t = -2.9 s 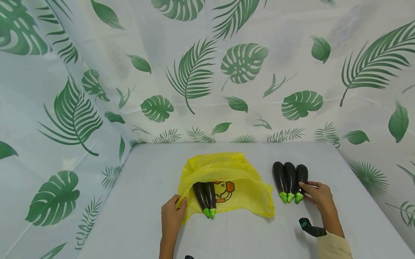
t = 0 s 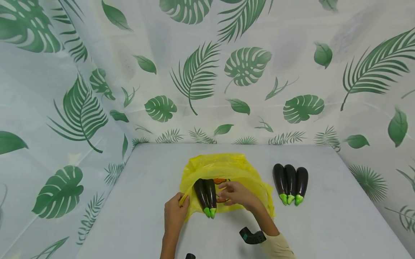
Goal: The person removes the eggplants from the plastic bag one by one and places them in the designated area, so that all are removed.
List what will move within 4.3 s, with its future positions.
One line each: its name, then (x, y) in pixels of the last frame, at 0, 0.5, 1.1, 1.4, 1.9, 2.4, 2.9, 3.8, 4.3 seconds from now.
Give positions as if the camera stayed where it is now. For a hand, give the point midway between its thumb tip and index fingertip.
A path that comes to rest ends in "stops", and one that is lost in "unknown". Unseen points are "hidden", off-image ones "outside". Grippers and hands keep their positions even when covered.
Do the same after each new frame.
dark purple eggplant with green stem: (211, 196) (211, 196) (211, 196) (211, 197) (212, 196) (216, 197) (221, 204) (255, 182) (280, 172)
right hand: (225, 190) (226, 190) (220, 192) (218, 193) (220, 192) (225, 192) (229, 201) (266, 181) (290, 172)

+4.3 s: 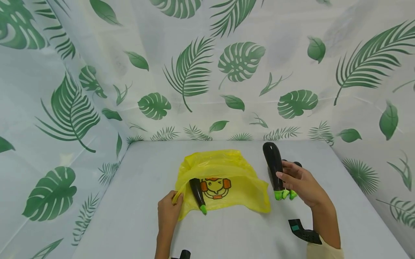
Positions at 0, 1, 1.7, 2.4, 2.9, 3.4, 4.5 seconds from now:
dark purple eggplant with green stem: (274, 168) (312, 180) (309, 183) stops
right hand: (285, 167) (320, 180) stops

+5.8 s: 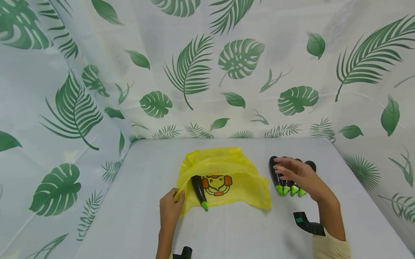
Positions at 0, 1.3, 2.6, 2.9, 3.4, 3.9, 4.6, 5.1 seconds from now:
dark purple eggplant with green stem: (198, 191) (198, 191) (199, 191) (199, 191) (203, 192) (207, 197) (220, 193) (266, 169)
right hand: (283, 165) (227, 185) (208, 191) (207, 193) (210, 190) (216, 200) (230, 196) (275, 173)

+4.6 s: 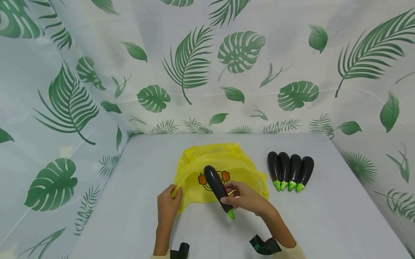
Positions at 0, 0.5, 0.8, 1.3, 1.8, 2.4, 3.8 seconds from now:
dark purple eggplant with green stem: (219, 189) (265, 165) (288, 162) (317, 169) (322, 177) (319, 176) (317, 174)
right hand: (228, 192) (273, 169) (297, 167) (323, 173) (329, 181) stops

